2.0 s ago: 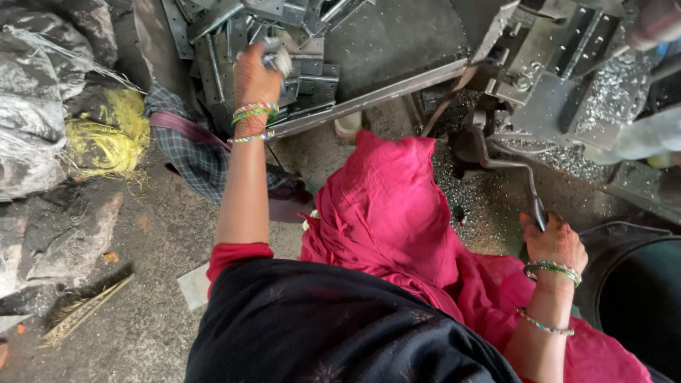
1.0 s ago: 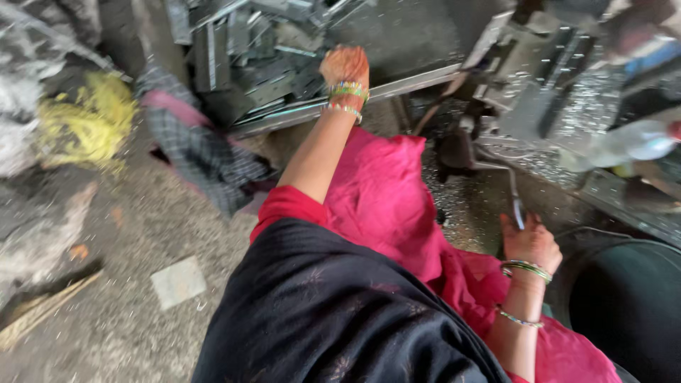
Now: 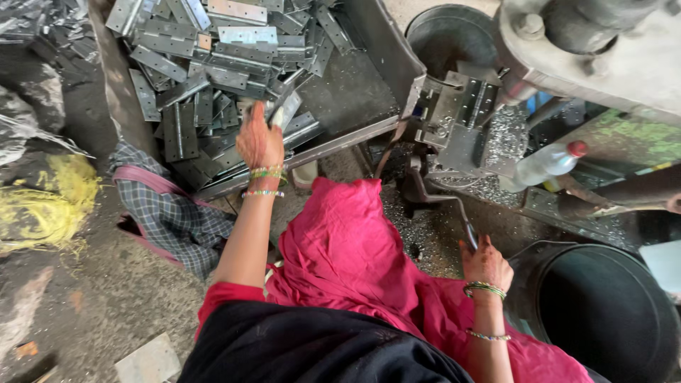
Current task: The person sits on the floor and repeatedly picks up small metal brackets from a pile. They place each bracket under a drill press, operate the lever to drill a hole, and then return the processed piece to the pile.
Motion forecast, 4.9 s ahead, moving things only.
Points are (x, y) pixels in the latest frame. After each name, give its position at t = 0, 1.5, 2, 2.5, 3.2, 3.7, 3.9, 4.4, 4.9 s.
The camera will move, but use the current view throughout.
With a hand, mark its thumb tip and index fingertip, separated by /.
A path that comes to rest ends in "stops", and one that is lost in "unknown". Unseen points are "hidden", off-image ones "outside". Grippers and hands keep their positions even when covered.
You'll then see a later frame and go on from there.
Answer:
bent metal drill press lever: (458, 199) (449, 211) (459, 202) (450, 209) (451, 206) (452, 205) (460, 212) stops
steel hinge bracket: (282, 104) (461, 139) (462, 132) (465, 130) (466, 115) (467, 111) (472, 147) (487, 119) (465, 148)
left hand: (277, 127)/(264, 111) (457, 171)/(450, 160) (453, 167)/(444, 170) (455, 161)/(450, 156) (459, 131)/(452, 130) (457, 137)/(455, 125) (458, 189)/(455, 173) (493, 153)/(486, 146) (458, 184)/(451, 175)
right hand: (462, 243)/(480, 243) (456, 254)/(473, 244) (474, 240)/(486, 238) (459, 255)/(472, 249) (462, 254)/(477, 249) (475, 247)/(484, 240) (474, 250)/(489, 240) stops

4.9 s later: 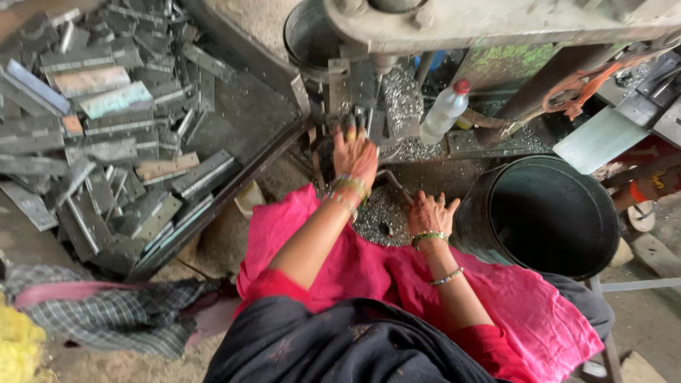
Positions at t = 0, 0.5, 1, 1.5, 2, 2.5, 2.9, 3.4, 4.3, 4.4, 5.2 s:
steel hinge bracket: (366, 115) (364, 113) (363, 107) (359, 101) (360, 109) (362, 107) (359, 99) (359, 80) stops
steel hinge bracket: hidden hidden hidden hidden hidden hidden hidden hidden hidden (202, 166) (213, 157)
left hand: (373, 149)/(365, 143) (374, 147)/(366, 134) (376, 137)/(362, 119) (370, 135)/(359, 126) (374, 140)/(359, 125) (374, 140)/(362, 124) (369, 125)/(361, 121) (368, 107)/(362, 96) (346, 111)/(339, 94) (302, 136)/(302, 132) (228, 171)/(201, 148)

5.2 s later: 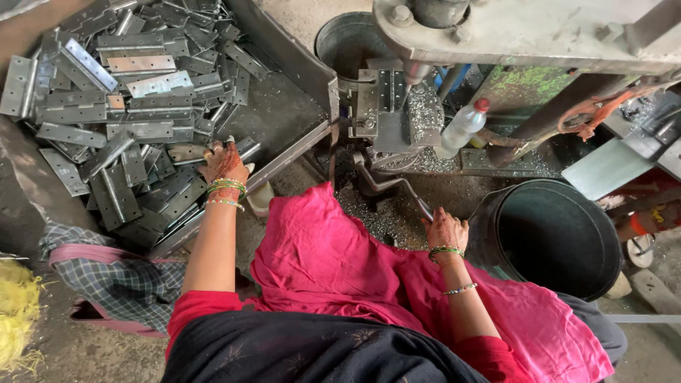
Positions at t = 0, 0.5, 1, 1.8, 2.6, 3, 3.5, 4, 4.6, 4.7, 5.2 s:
steel hinge bracket: (240, 151) (240, 155) (378, 119) (390, 127) (390, 119) (391, 122) (387, 107) (385, 99) (386, 81) (393, 85) (396, 139)
left hand: (252, 167)/(229, 142) (224, 159)/(223, 155) (368, 133)/(366, 113) (392, 160)/(387, 146) (391, 146)/(385, 141) (393, 152)/(385, 150) (389, 136)/(382, 137) (386, 125)/(382, 126) (383, 109)/(380, 107) (384, 113)/(382, 110) (390, 169)/(388, 154)
right hand: (424, 221)/(437, 216) (423, 223)/(436, 221) (423, 224)/(436, 220) (424, 218)/(438, 212) (424, 213)/(439, 206) (423, 219)/(438, 213) (421, 219)/(437, 214) (419, 220)/(433, 217) (413, 228)/(427, 225) (413, 227)/(426, 227) (420, 217)/(435, 211)

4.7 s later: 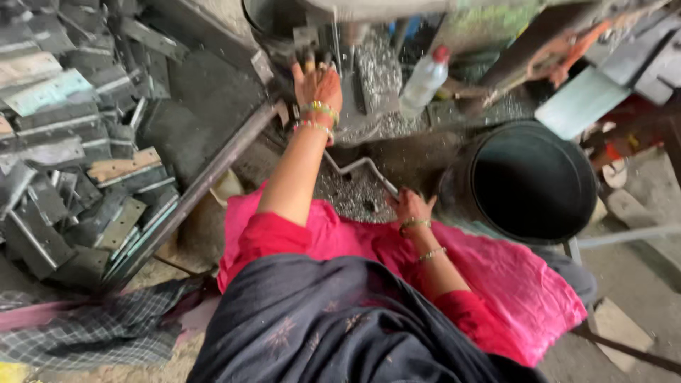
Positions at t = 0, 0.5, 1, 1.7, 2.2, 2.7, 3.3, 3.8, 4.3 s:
steel hinge bracket: (332, 46) (341, 113) (335, 78) (331, 102) (333, 98) (335, 90) (327, 82) (330, 66) (327, 63)
left hand: (331, 79)/(328, 76) (344, 147)/(340, 129) (362, 97)/(355, 99) (348, 132)/(337, 116) (350, 132)/(333, 115) (349, 129)/(334, 111) (334, 111)/(327, 99) (333, 92)/(326, 90) (320, 76)/(316, 71)
right hand: (384, 198)/(397, 194) (387, 190)/(402, 180) (389, 191)/(404, 184) (391, 192)/(404, 184) (391, 194)/(404, 187) (385, 200)/(397, 196) (386, 201)/(397, 197) (386, 200)/(399, 197) (387, 204)/(399, 204)

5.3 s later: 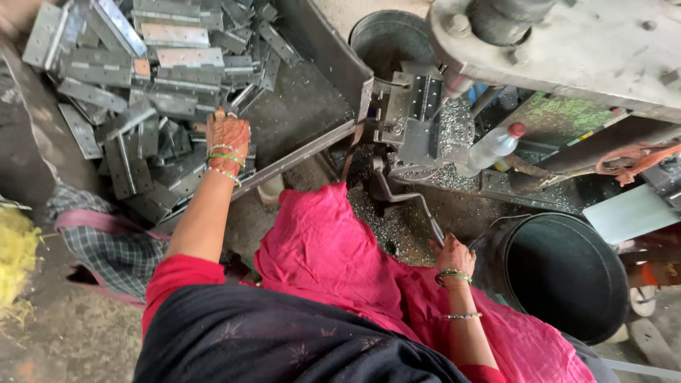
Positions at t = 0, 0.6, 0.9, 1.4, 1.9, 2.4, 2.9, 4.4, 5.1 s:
steel hinge bracket: hidden (306, 128) (304, 140) (306, 134) (298, 128) (311, 121) (423, 144) (417, 140) (421, 111)
left hand: (243, 131)/(241, 133) (299, 116)/(283, 103) (306, 130)/(291, 124) (327, 153)/(312, 151) (292, 144)/(291, 123) (305, 129)/(306, 112) (426, 178)/(436, 157) (420, 163)/(413, 144) (421, 137)/(419, 120)

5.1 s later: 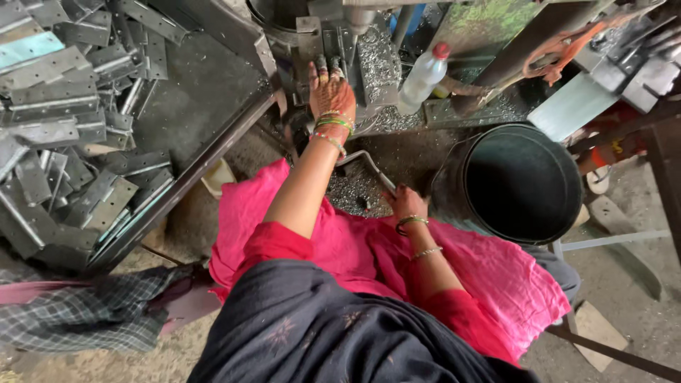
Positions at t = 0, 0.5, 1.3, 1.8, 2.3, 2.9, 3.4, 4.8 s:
steel hinge bracket: (336, 51) (332, 38) (330, 44) (347, 103) (340, 67) (336, 81) (339, 83) (340, 88)
left hand: (345, 81)/(338, 62) (338, 60)/(334, 46) (336, 79)/(332, 71) (340, 134)/(341, 112) (365, 94)/(363, 84) (346, 129)/(339, 130) (344, 121)/(341, 115) (352, 119)/(337, 97)

